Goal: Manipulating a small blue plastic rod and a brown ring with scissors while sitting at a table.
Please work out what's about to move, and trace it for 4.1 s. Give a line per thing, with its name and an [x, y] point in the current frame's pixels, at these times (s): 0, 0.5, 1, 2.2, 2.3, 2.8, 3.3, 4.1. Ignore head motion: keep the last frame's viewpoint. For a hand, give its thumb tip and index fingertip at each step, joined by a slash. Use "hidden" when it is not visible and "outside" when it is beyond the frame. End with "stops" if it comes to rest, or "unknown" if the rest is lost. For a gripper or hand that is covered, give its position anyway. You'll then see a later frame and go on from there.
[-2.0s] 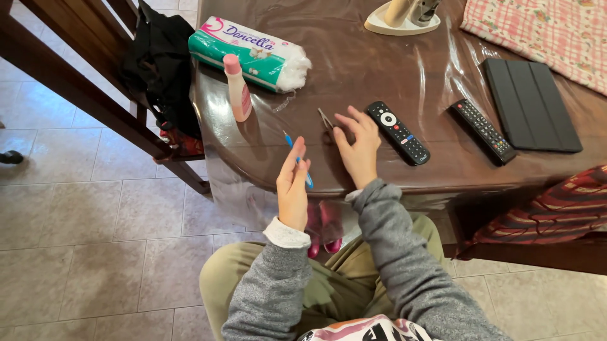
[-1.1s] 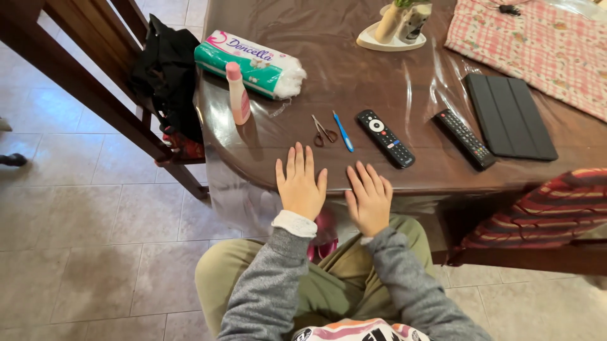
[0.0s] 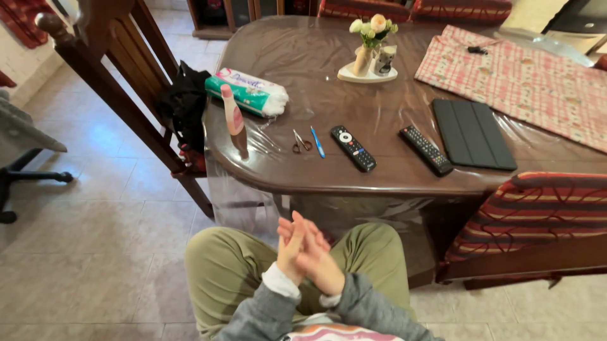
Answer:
left hand: [301, 223]/[314, 229] [317, 244]/[319, 229] [340, 244]/[333, 221] [334, 252]/[334, 257] [330, 247]/[329, 254] [326, 237]/[321, 250] [331, 242]/[322, 253] [339, 257]/[338, 245]
right hand: [302, 256]/[295, 217] [339, 235]/[320, 217] [387, 224]/[361, 217] [306, 264]/[305, 247] [302, 266]/[303, 246] [306, 256]/[304, 246] [310, 258]/[304, 243] [317, 248]/[305, 243]

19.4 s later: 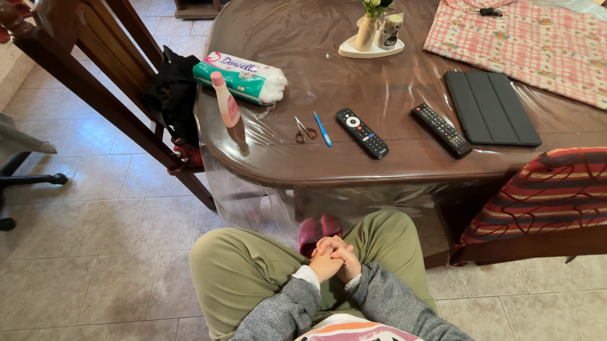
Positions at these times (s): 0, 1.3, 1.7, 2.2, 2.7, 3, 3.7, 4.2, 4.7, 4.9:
small scissors with brown ring handles: [303, 130] [303, 130] [303, 130] [303, 130] [303, 130] [298, 129] [306, 133] [305, 138] [294, 141] [293, 141]
left hand: [344, 254]/[345, 247] [399, 279]/[397, 250] [463, 280]/[443, 306] [386, 274]/[396, 259] [285, 150]/[278, 128] [288, 148]/[283, 126] [299, 144]/[298, 144] [305, 149]/[301, 142] [291, 143]/[289, 140] [293, 144]/[292, 142]
right hand: [334, 255]/[324, 253] [359, 283]/[346, 275] [435, 337]/[434, 318] [391, 297]/[375, 272] [311, 141]/[312, 132] [299, 144]/[299, 133] [307, 141]/[308, 134] [311, 136]/[310, 132] [302, 146]/[301, 140] [301, 146]/[300, 141]

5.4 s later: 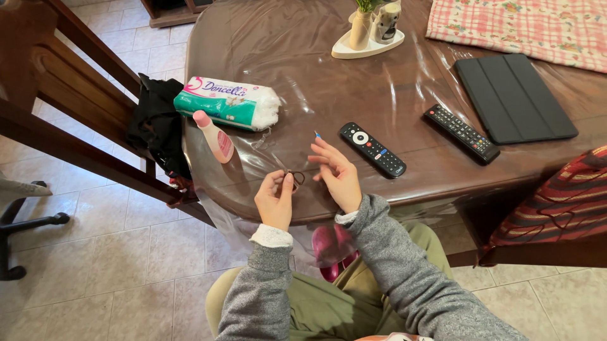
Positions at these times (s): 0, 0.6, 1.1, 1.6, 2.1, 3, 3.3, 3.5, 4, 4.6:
left hand: [290, 176]/[288, 172] [293, 177]/[292, 174] [294, 177]/[292, 174] [294, 178]/[292, 175] [294, 178]/[292, 174] [293, 178]/[292, 175] [294, 178]/[291, 174] [292, 178]/[291, 174] [282, 184]/[280, 180] [286, 190]/[284, 186]
right hand: [320, 165]/[313, 148] [326, 176]/[312, 153] [324, 176]/[310, 157] [325, 174]/[311, 158] [325, 175]/[310, 158] [322, 176]/[309, 159] [318, 173]/[308, 158] [302, 178]/[295, 170] [297, 185]/[294, 177] [295, 195]/[293, 180]

